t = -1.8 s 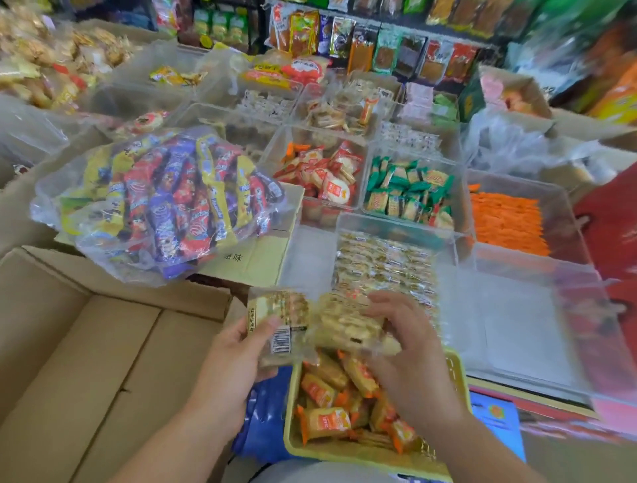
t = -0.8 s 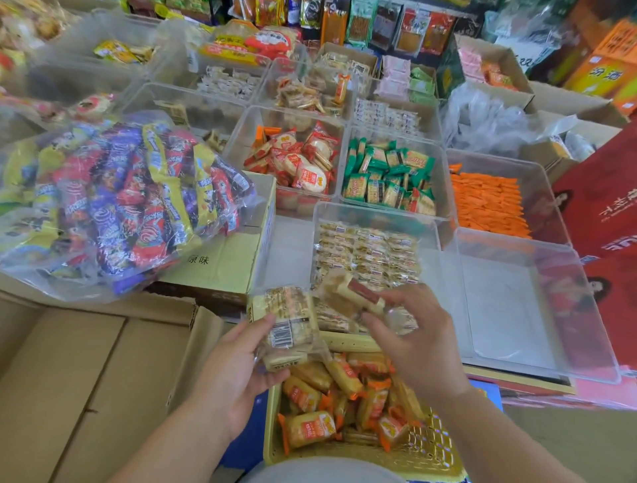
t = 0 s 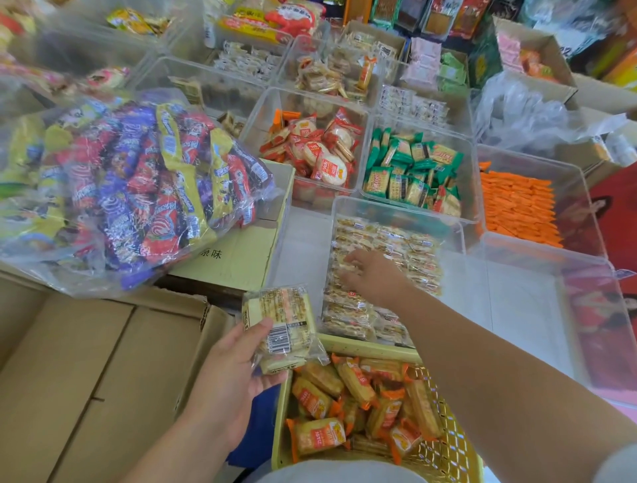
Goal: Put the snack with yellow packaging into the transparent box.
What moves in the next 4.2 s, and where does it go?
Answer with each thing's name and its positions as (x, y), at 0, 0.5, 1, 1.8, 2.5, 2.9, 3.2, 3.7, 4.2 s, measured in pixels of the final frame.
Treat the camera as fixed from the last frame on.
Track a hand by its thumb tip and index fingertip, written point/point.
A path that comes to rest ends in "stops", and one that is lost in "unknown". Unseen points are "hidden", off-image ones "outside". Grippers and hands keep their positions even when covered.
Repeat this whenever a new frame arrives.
yellow cracker packet: (283, 327) (284, 323) (288, 320) (329, 342) (331, 351) (386, 220) (347, 259) (352, 256) (352, 256)
yellow cracker packet: hidden hidden hidden (309, 385) (309, 378) (293, 317) (286, 318) (293, 312) (337, 323)
left hand: (271, 326)/(274, 318) (271, 323)/(276, 315) (275, 316)/(283, 313) (294, 335)/(318, 333) (295, 312)/(317, 329) (263, 292)/(290, 304) (258, 305)/(281, 305) (283, 328)/(292, 289) (306, 331)/(326, 304)
right hand: (339, 269)/(343, 259) (330, 275)/(337, 256) (334, 317)/(302, 281) (358, 347)/(337, 354) (349, 347)/(340, 322) (387, 227)/(399, 225) (352, 258)/(355, 249) (350, 269)/(332, 269) (362, 338)/(352, 297)

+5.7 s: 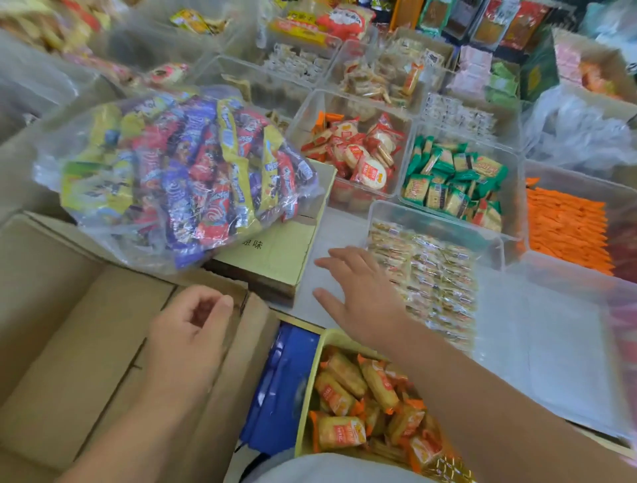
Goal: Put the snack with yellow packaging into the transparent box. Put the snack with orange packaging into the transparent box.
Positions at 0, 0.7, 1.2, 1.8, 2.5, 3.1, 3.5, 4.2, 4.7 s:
yellow cracker packet: hidden (232, 340) (199, 337) (296, 342) (458, 261) (395, 238) (387, 243) (389, 257) (389, 257)
bunch of orange biscuit packets: hidden hidden hidden hidden hidden hidden hidden (413, 424) (400, 421)
left hand: (228, 299)/(228, 303) (236, 340)/(235, 341) (209, 345)/(203, 326) (295, 383)/(293, 316) (410, 309)/(359, 255) (382, 320)/(351, 269) (385, 319)/(351, 268) (372, 448)/(368, 354) (354, 450)/(349, 381)
right hand: (317, 287)/(317, 260) (242, 366)/(213, 352) (226, 378)/(213, 325) (326, 391)/(332, 316) (474, 275)/(471, 256) (404, 230)/(394, 227) (395, 237)/(389, 229) (415, 433)/(429, 380) (400, 424)/(413, 390)

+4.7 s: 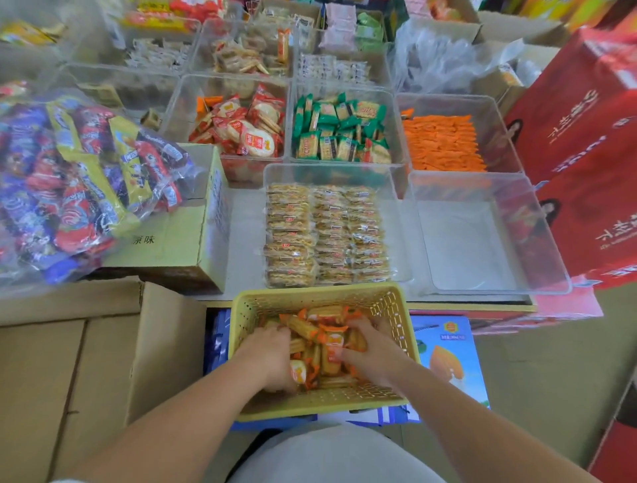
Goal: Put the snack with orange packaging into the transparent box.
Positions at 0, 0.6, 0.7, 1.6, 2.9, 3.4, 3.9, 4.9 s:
bunch of orange biscuit packets: (336, 351) (341, 355) (342, 352) (561, 343) (537, 285) (507, 260) (492, 251) (457, 253)
bunch of orange biscuit packets: (298, 367) (298, 363) (298, 367) (543, 372) (528, 311) (514, 282) (499, 280) (466, 284)
left hand: (300, 390)/(287, 335) (289, 386)/(292, 347) (288, 389)/(292, 343) (577, 373)/(516, 343) (548, 286)/(492, 282) (516, 270)/(501, 267) (510, 265)/(485, 262) (481, 275)/(452, 271)
right hand: (333, 352)/(344, 321) (349, 367)/(348, 323) (348, 361)/(345, 320) (560, 336)/(539, 299) (540, 267)/(500, 258) (493, 258)/(500, 252) (480, 244)/(493, 242) (465, 274)/(457, 250)

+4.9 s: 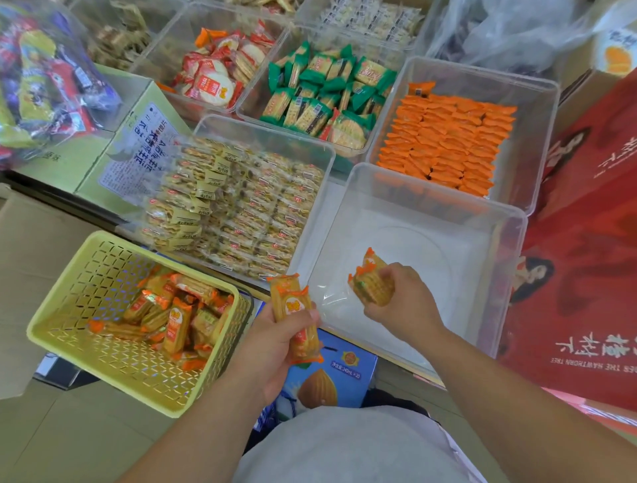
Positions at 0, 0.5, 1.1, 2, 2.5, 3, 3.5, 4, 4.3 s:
bunch of orange biscuit packets: (371, 282) (350, 305) (336, 301) stops
bunch of orange biscuit packets: (296, 319) (285, 320) (285, 321) (300, 290) (348, 261) (350, 276) (348, 274) (357, 274) (357, 274)
left hand: (320, 317)/(311, 298) (308, 314)/(302, 294) (307, 313)/(298, 294) (279, 270)/(297, 268) (306, 283)/(289, 265) (324, 324)/(290, 277) (303, 322)/(292, 283) (201, 324)/(162, 278) (200, 330)/(172, 286)
right hand: (364, 309)/(377, 278) (358, 304)/(361, 281) (336, 292)/(349, 268) (312, 276)/(297, 285) (354, 255)/(340, 265) (342, 278)/(353, 262) (339, 275)/(352, 249) (220, 327)/(212, 313) (231, 329)/(220, 324)

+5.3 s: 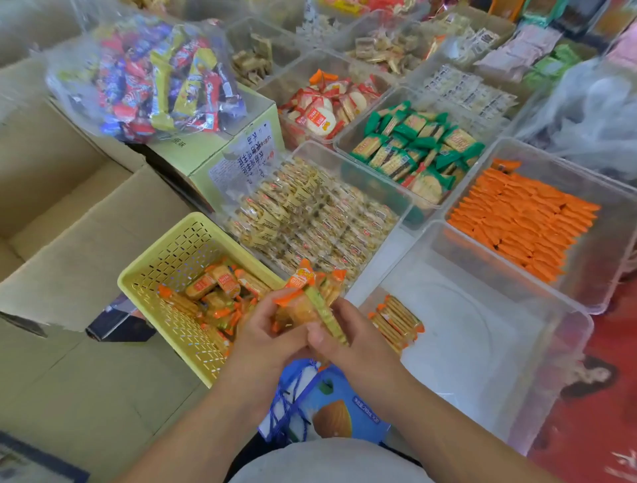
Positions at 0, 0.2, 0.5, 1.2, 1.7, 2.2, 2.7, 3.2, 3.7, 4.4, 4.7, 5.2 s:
bunch of orange biscuit packets: (311, 301) (338, 309) (374, 322) (378, 310) (384, 315) (457, 288) (411, 296) (409, 298) (414, 298) (407, 297) (408, 297) (420, 289)
left hand: (323, 330)/(309, 292) (349, 330)/(340, 306) (373, 324)/(373, 315) (352, 311)/(336, 261) (359, 314)/(372, 310) (379, 336)/(385, 301) (364, 332)/(343, 289) (363, 333)/(344, 288) (363, 334)/(343, 288) (364, 340)/(351, 301) (363, 340)/(355, 302) (258, 319)/(242, 284)
right hand: (306, 326)/(307, 309) (344, 329)/(334, 314) (374, 324)/(366, 304) (415, 295)/(383, 282) (412, 299)/(371, 292) (443, 277)/(456, 286) (401, 288)/(418, 277) (407, 308)/(416, 288) (427, 283)/(435, 275) (406, 292)/(413, 280) (404, 291)/(418, 276) (296, 320)/(288, 299)

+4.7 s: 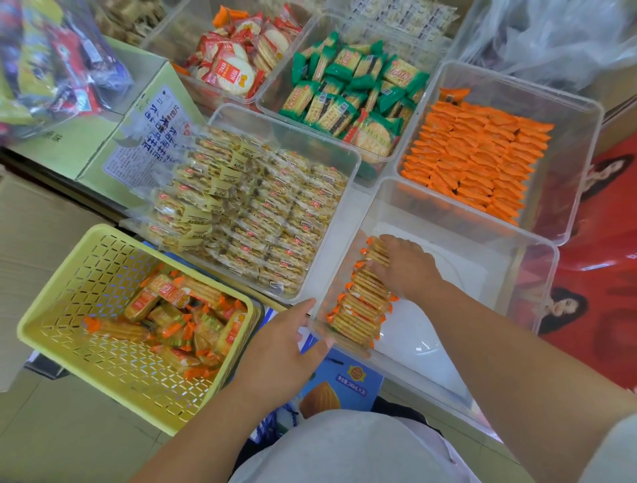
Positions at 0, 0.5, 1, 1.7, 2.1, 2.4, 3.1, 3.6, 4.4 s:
bunch of orange biscuit packets: (214, 337) (214, 337) (224, 331) (230, 330) (228, 327) (229, 323) (156, 359) (162, 361) (193, 326)
left hand: (329, 333)/(315, 290) (211, 331)/(185, 295) (242, 346)/(215, 311) (242, 343)/(218, 302) (240, 340)/(224, 297) (249, 328)/(222, 294) (206, 360)/(177, 313) (175, 359)/(172, 296) (204, 302)/(210, 276)
right hand: (368, 260)/(381, 239) (246, 335)/(232, 311) (242, 335)/(236, 335) (245, 336)/(239, 334) (246, 336)/(241, 336) (245, 336)/(240, 335) (185, 373)/(199, 272) (205, 345)/(196, 308) (230, 315)/(226, 303)

